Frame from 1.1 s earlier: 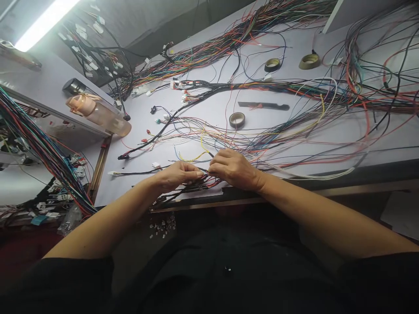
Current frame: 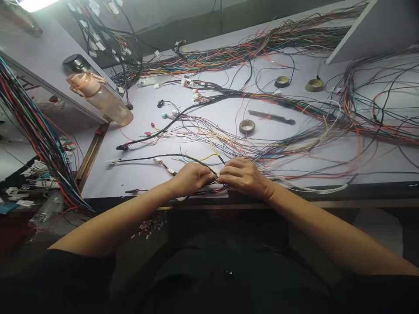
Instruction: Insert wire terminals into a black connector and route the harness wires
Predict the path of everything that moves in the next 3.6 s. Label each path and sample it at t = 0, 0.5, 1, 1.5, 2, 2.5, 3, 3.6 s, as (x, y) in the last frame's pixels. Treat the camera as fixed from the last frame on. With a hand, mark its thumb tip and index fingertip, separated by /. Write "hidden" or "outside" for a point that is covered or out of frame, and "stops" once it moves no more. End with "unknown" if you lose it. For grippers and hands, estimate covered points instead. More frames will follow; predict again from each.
wire harness with black taped branches: (215, 179) (209, 170) (208, 172) (208, 171) (208, 171) (207, 170) (204, 171) (203, 172)
left hand: (215, 176)/(203, 185) (208, 169)/(202, 179) (207, 169)/(205, 178) (207, 170)/(204, 177) (206, 171)/(204, 175) (203, 167)/(201, 174) (196, 162)/(199, 168) (202, 174)/(205, 174)
right hand: (221, 180)/(219, 182) (213, 170)/(213, 167) (209, 170)/(215, 170) (208, 172)/(212, 169) (209, 172)/(211, 170) (208, 170)/(212, 169) (203, 165)/(203, 156) (200, 169)/(205, 168)

